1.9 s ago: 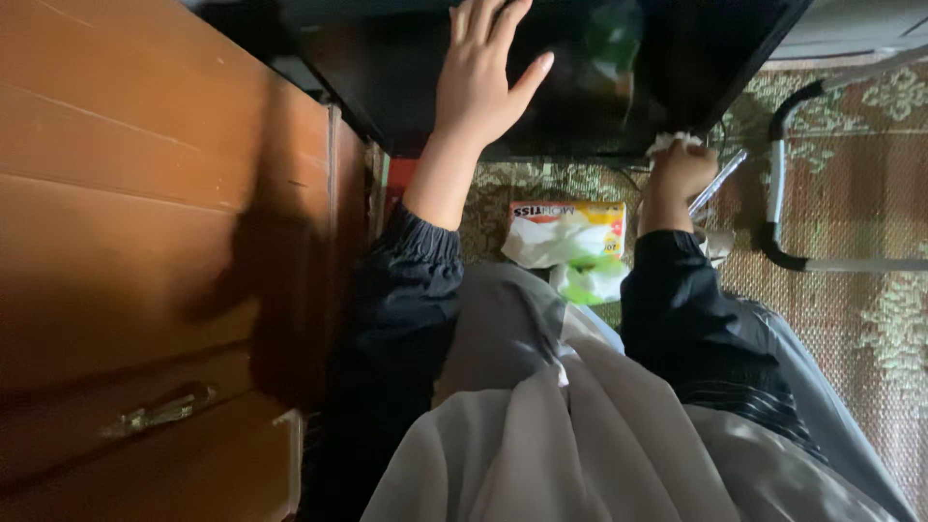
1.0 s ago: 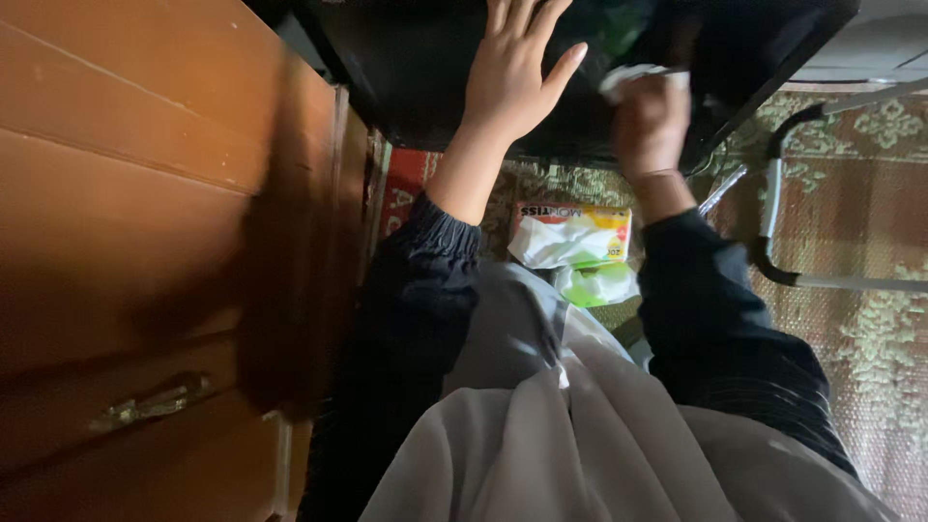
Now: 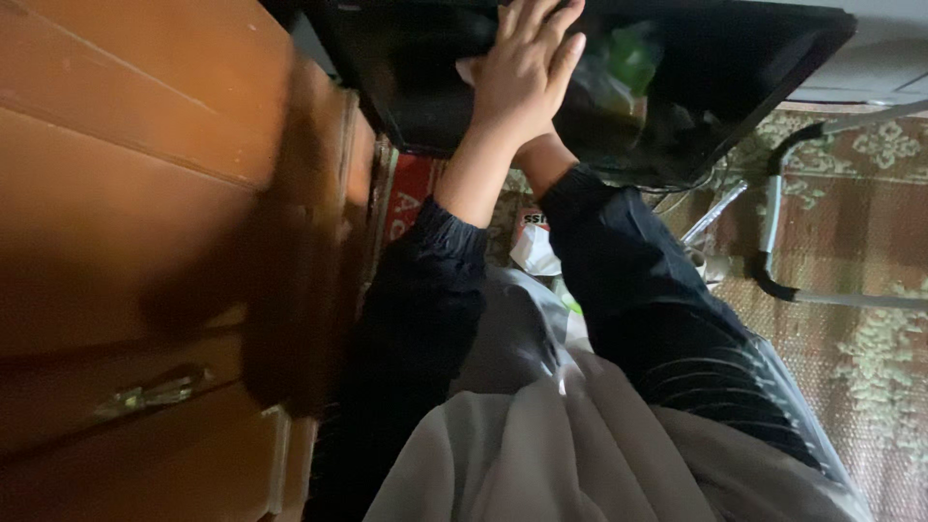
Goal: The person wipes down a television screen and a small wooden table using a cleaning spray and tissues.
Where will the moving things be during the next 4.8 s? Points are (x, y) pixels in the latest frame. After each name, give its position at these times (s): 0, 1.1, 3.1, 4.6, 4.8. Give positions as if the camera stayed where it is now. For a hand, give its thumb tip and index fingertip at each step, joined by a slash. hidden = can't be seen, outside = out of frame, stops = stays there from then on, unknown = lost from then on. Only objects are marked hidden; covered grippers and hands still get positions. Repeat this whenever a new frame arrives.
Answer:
crumpled white tissue: hidden (716, 181) hidden hidden (361, 131)
left hand: (580, 40)/outside (581, 84)/(583, 26) unknown
right hand: (474, 83)/(481, 44) (734, 187)/(722, 172) (755, 34)/(770, 24) (738, 18)/(735, 28) (738, 20)/(732, 28)

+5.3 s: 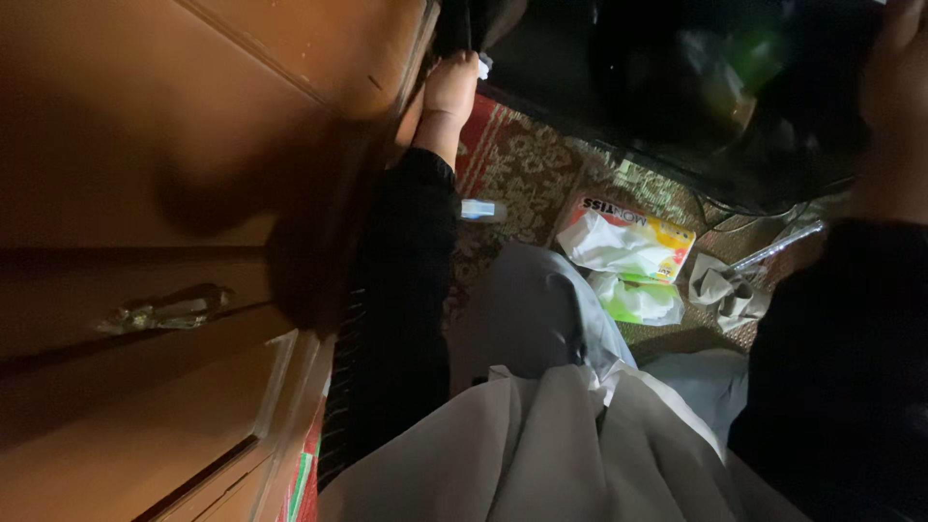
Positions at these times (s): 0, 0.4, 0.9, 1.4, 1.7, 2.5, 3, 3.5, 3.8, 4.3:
crumpled white tissue: (481, 65) (474, 87) (476, 24) hidden hidden (635, 16) (658, 38) (680, 59) (521, 5) (632, 55)
left hand: (470, 65)/(471, 63) (474, 67)/(470, 74) (471, 21)/(466, 23) outside outside (618, 18)/(615, 5) outside (658, 64)/(667, 47) outside (630, 65)/(632, 45)
right hand: (910, 23)/(895, 27) (897, 22)/(889, 31) (888, 26)/(883, 30) (891, 18)/(902, 20) (890, 21)/(895, 17) (882, 33)/(887, 35) (883, 44)/(890, 41) (888, 42)/(889, 27) (879, 59)/(883, 51) (868, 64)/(873, 64)

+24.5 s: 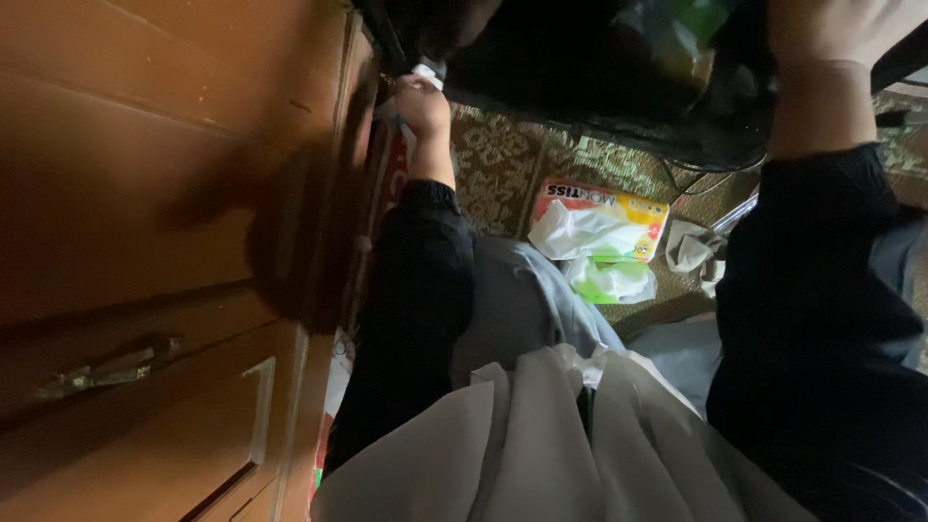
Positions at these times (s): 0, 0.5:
crumpled white tissue: (426, 75) (394, 9)
left hand: (421, 62)/(418, 64) outside

